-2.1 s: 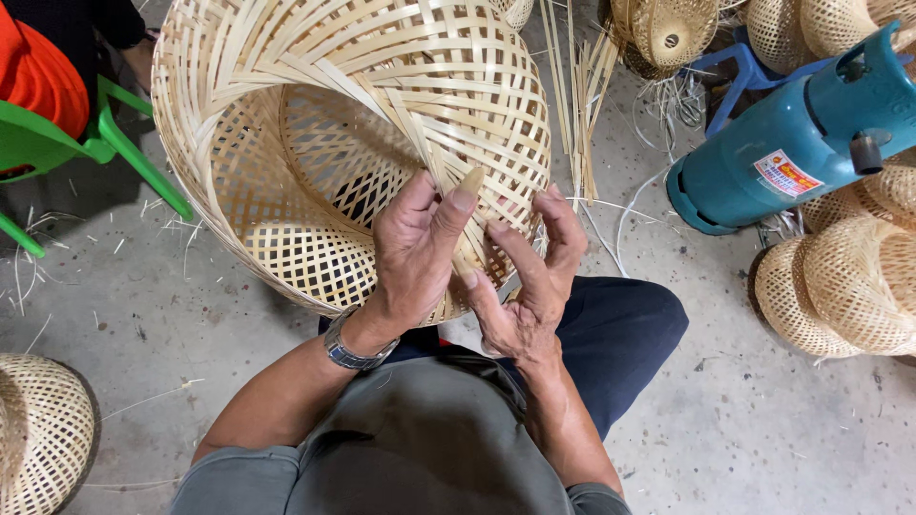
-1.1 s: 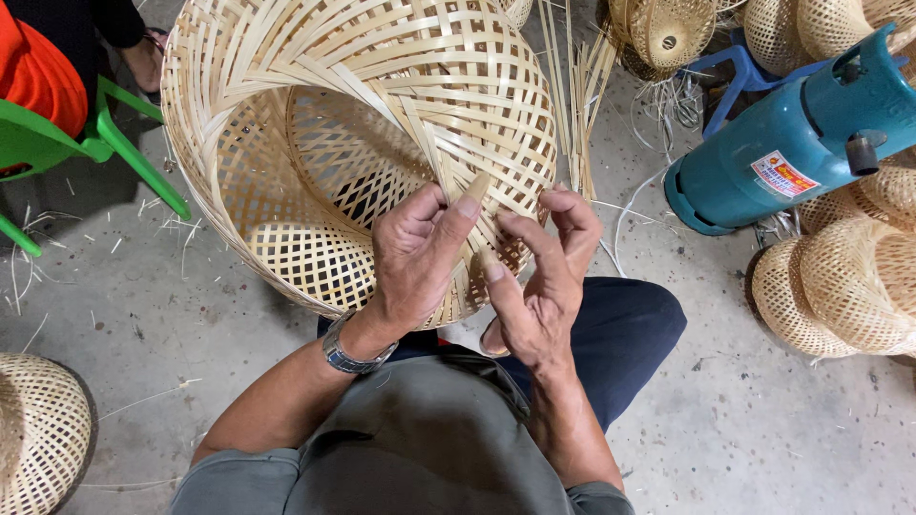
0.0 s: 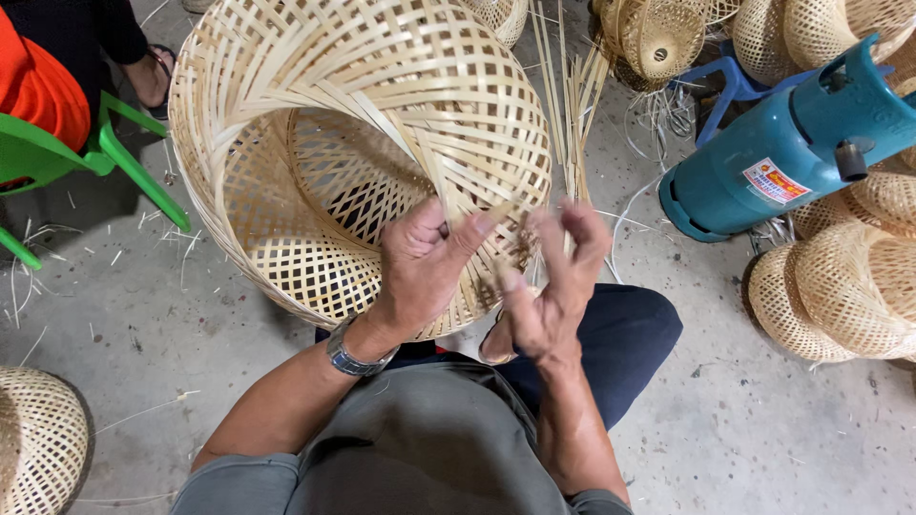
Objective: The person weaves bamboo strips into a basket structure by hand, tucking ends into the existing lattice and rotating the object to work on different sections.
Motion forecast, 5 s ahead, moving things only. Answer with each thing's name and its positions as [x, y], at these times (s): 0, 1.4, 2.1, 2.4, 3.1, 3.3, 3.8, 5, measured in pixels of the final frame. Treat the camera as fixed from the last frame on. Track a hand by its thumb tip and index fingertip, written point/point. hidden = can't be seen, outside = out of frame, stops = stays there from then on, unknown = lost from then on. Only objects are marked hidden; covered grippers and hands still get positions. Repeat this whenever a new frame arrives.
large woven bamboo basket: [359, 150] [374, 154] [411, 139] [412, 139] [416, 136] [415, 135] [415, 137] [404, 140]
left hand: [486, 220]/[494, 201] [496, 217]/[511, 176] [499, 246]/[522, 199] [497, 245]/[506, 186] [475, 216]/[468, 221] [476, 232]/[502, 211] [466, 237]/[451, 232] [501, 186]/[515, 170]
right hand: [499, 275]/[526, 215] [511, 241]/[578, 174] [460, 273]/[539, 203] [459, 272]/[534, 214] [457, 264]/[529, 207] [459, 261]/[528, 208] [454, 264]/[528, 208] [436, 282]/[524, 211]

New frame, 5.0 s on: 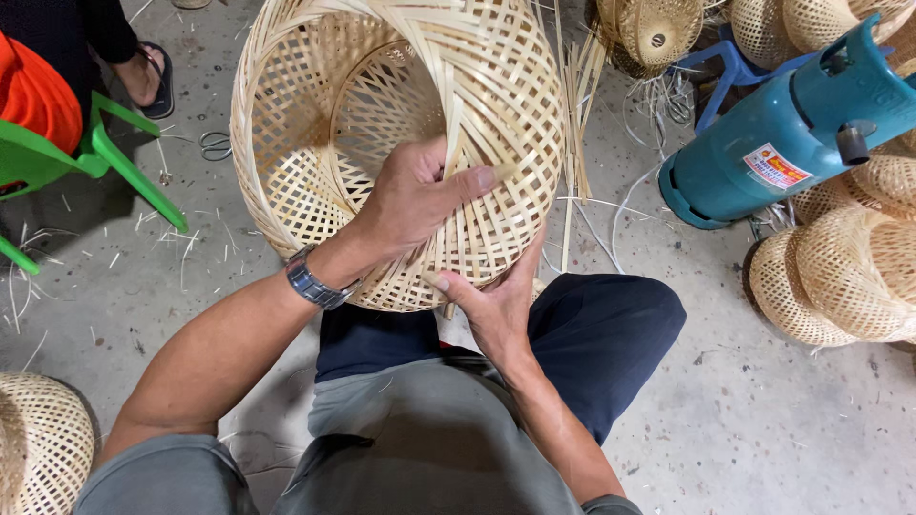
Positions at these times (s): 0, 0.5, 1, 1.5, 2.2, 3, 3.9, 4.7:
large woven bamboo basket: [398, 132] [399, 135] [397, 141] [398, 141] [402, 139] [432, 122] [457, 112] [447, 108]
left hand: [497, 175]/[511, 159] [501, 186]/[520, 160] [492, 180]/[510, 155] [499, 194]/[510, 154] [479, 196]/[478, 157] [395, 286]/[306, 252] [378, 255]/[323, 195] [331, 213]/[285, 138]
right hand: [435, 276]/[522, 202] [529, 245]/[556, 190] [532, 230]/[541, 187] [522, 231]/[541, 189] [526, 231]/[543, 190] [564, 236]/[573, 194] [518, 256]/[560, 218] [538, 245]/[627, 181]

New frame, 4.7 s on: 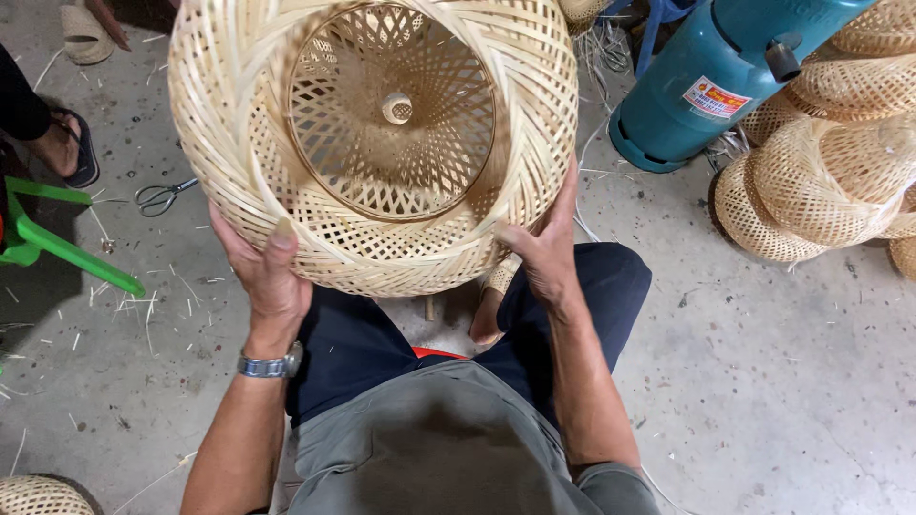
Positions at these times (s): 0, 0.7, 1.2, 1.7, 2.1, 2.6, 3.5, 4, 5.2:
large woven bamboo basket: [375, 107] [408, 123] [426, 134] [409, 101] [409, 152] [443, 218] [469, 153] [452, 189] [431, 152]
left hand: [286, 238]/[223, 175] [294, 228]/[232, 146] [344, 232]/[252, 156] [326, 221]/[243, 163] [300, 201]/[228, 127] [325, 245]/[282, 168] [321, 233]/[253, 163] [327, 247]/[299, 174] [288, 223]/[288, 148]
right hand: [497, 220]/[569, 139] [538, 195]/[575, 126] [532, 209]/[571, 148] [518, 208]/[567, 145] [567, 152]/[621, 57] [567, 213]/[581, 149] [602, 197]/[619, 143] [580, 183]/[622, 111] [590, 218]/[588, 131]

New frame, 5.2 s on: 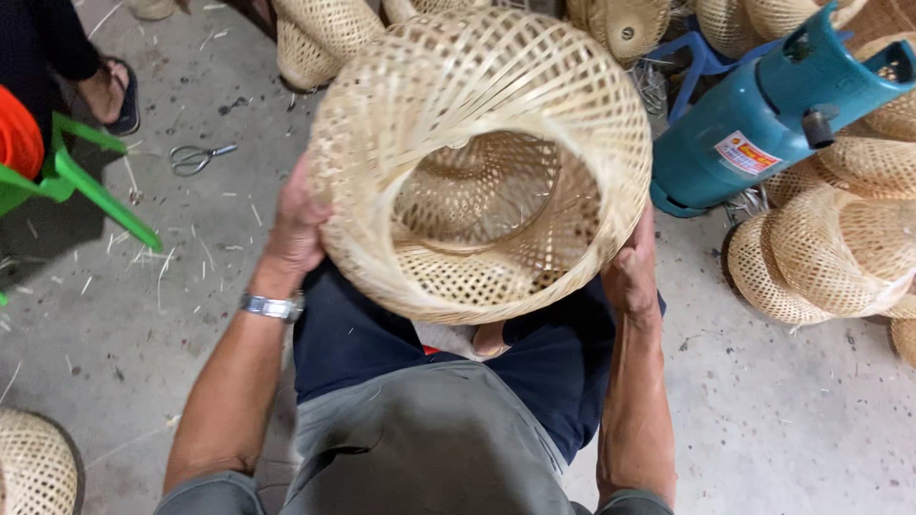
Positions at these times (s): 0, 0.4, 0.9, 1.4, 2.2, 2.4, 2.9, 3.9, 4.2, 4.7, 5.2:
large woven bamboo basket: [479, 164] [432, 151] [329, 128] [302, 148] [310, 152] [312, 153] [308, 153] stops
left hand: [332, 206]/[340, 134] [250, 94]/[296, 46] [471, 244]/[452, 154] [465, 238]/[467, 199] [439, 233]/[445, 260] [444, 235]/[451, 257] [444, 236]/[452, 260] [441, 234]/[457, 255] [443, 236]/[457, 258] stops
right hand: [623, 257]/[632, 172] [579, 271]/[594, 190] [476, 292]/[497, 214] [514, 277]/[530, 232] [467, 274]/[479, 237] [464, 272]/[483, 239] [452, 265]/[481, 242] [452, 261]/[479, 244] [450, 262]/[474, 246] [454, 263]/[475, 242] [466, 258]/[482, 248]

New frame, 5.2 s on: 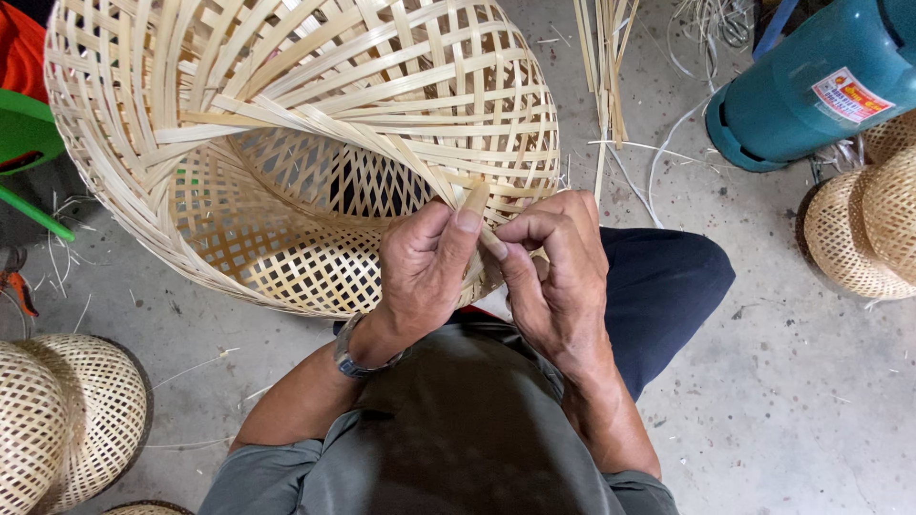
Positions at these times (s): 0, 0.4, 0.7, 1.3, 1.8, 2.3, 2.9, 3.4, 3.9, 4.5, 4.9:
large woven bamboo basket: [303, 122] [302, 123] [306, 122] [299, 117] [306, 121] [304, 121] [319, 127] [326, 127] [323, 123] [337, 118] [409, 60]
left hand: [469, 218]/[480, 236] [471, 211]/[465, 247] [466, 208]/[465, 246] [456, 224]/[466, 243] [456, 214]/[458, 244] [465, 213]/[474, 203] [508, 224]/[519, 196] [511, 239]/[518, 228] [506, 247]/[511, 234] [477, 259]/[481, 215] [393, 212]/[404, 167]
right hand: [490, 240]/[508, 231] [494, 237]/[510, 235] [495, 250]/[504, 233] [480, 260]/[499, 224] [491, 231]/[501, 218] [507, 247]/[573, 188] [565, 226]/[622, 111] [513, 237]/[556, 184] [507, 240]/[556, 192] [480, 287]/[551, 202] [453, 272]/[560, 230]

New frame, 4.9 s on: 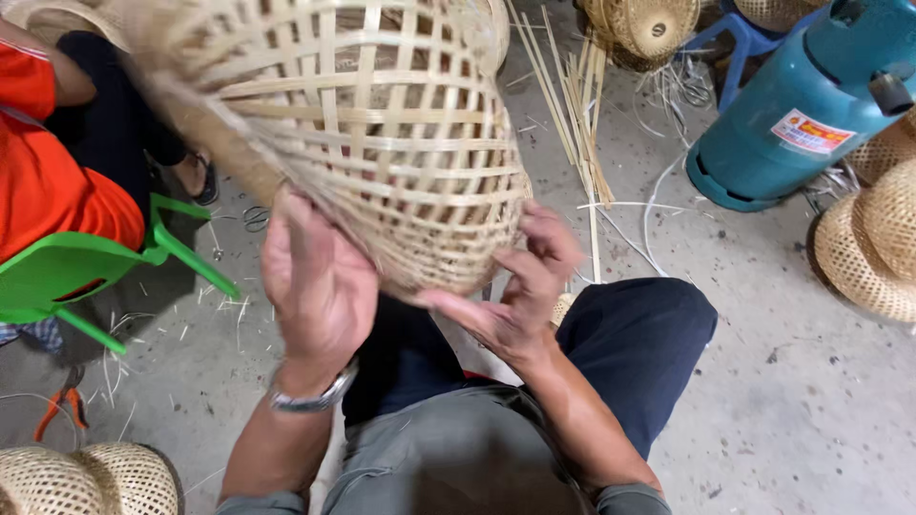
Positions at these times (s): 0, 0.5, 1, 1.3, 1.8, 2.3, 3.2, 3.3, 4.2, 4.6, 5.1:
large woven bamboo basket: [336, 122] [384, 115] [388, 120] [436, 129] [420, 132] [405, 114] [389, 63] [405, 53] [398, 50] [404, 12] [370, 1]
left hand: [331, 247]/[343, 209] [354, 168]/[377, 147] [335, 162]/[359, 130] [312, 144]/[350, 119] [323, 160]/[356, 135] [349, 184]/[372, 147] [457, 225]/[448, 192] [471, 231]/[460, 188] [486, 246]/[476, 206] [515, 267]/[495, 238] [258, 242]/[196, 160]
right hand: [418, 301]/[500, 247] [486, 249]/[535, 208] [474, 265]/[540, 216] [465, 297]/[552, 209] [458, 293]/[525, 222] [530, 237]/[541, 161] [546, 293]/[657, 122] [514, 276]/[666, 160] [588, 231]/[636, 122] [557, 254]/[633, 134] [559, 240]/[598, 136]

